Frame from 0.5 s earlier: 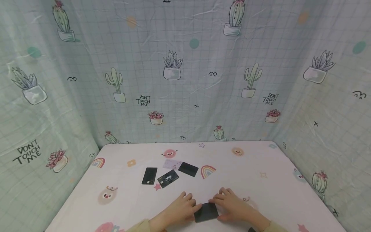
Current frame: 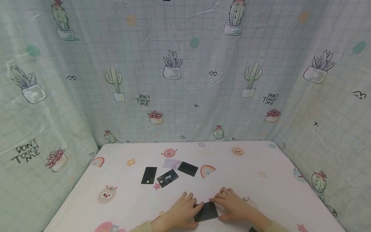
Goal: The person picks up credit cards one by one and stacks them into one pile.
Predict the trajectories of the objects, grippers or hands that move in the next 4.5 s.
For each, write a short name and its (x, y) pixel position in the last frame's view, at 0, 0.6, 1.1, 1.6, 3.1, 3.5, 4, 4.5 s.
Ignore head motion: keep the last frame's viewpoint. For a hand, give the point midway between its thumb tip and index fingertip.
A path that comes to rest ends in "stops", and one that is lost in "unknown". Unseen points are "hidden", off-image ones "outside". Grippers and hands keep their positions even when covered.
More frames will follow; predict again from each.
left hand: (201, 215) (201, 215) (201, 214) (200, 215) (183, 202) (177, 198) (170, 193) (165, 187)
right hand: (212, 211) (212, 211) (212, 211) (212, 212) (211, 198) (206, 194) (197, 191) (188, 186)

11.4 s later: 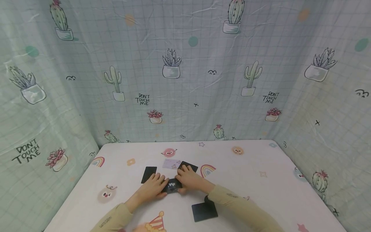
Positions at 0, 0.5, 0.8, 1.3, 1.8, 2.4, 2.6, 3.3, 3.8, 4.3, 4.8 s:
black VIP card: (172, 186) (174, 187) (177, 189) (179, 192) (182, 194) (186, 196) (187, 197) (191, 198) (194, 201) (198, 203) (202, 206)
left hand: (167, 187) (169, 189) (172, 191) (174, 194) (177, 196) (181, 199) (182, 199) (183, 203) (186, 205) (190, 207) (194, 209)
right hand: (176, 185) (178, 187) (180, 190) (183, 192) (186, 194) (190, 196) (191, 197) (196, 199) (200, 201) (204, 203) (208, 205)

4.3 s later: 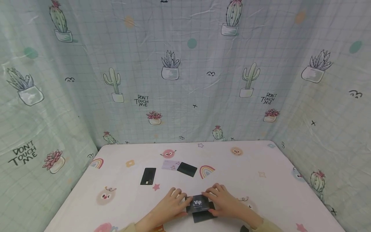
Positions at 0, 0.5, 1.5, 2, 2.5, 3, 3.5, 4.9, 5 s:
black VIP card: (198, 204) (201, 206) (204, 211) stops
left hand: (189, 207) (194, 210) (198, 216) (198, 216) (197, 215) (197, 213) (197, 213) (189, 204) (188, 202)
right hand: (204, 204) (207, 205) (210, 211) (210, 211) (210, 211) (210, 211) (210, 211) (211, 199) (210, 197)

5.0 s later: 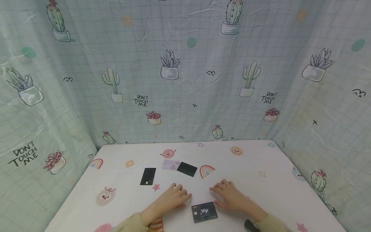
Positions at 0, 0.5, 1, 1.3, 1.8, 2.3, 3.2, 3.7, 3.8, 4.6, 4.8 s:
left hand: (188, 202) (183, 193) (182, 183) (181, 178) (180, 174) (181, 171) (184, 168) (184, 168) stops
right hand: (210, 197) (208, 188) (204, 182) (201, 178) (197, 173) (195, 171) (191, 172) stops

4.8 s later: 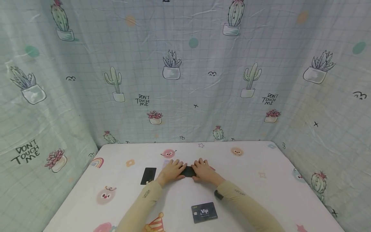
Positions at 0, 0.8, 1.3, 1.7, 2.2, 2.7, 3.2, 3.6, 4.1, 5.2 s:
plain black card: (188, 171) (189, 172) (189, 173) (189, 174) (189, 176) (190, 179) (191, 181) (192, 182) (192, 184) (196, 192)
left hand: (185, 171) (187, 172) (185, 174) (185, 175) (185, 177) (186, 181) (186, 184) (187, 186) (187, 188) (191, 197)
right hand: (191, 173) (192, 174) (192, 174) (192, 175) (192, 177) (193, 180) (194, 182) (195, 183) (195, 185) (200, 192)

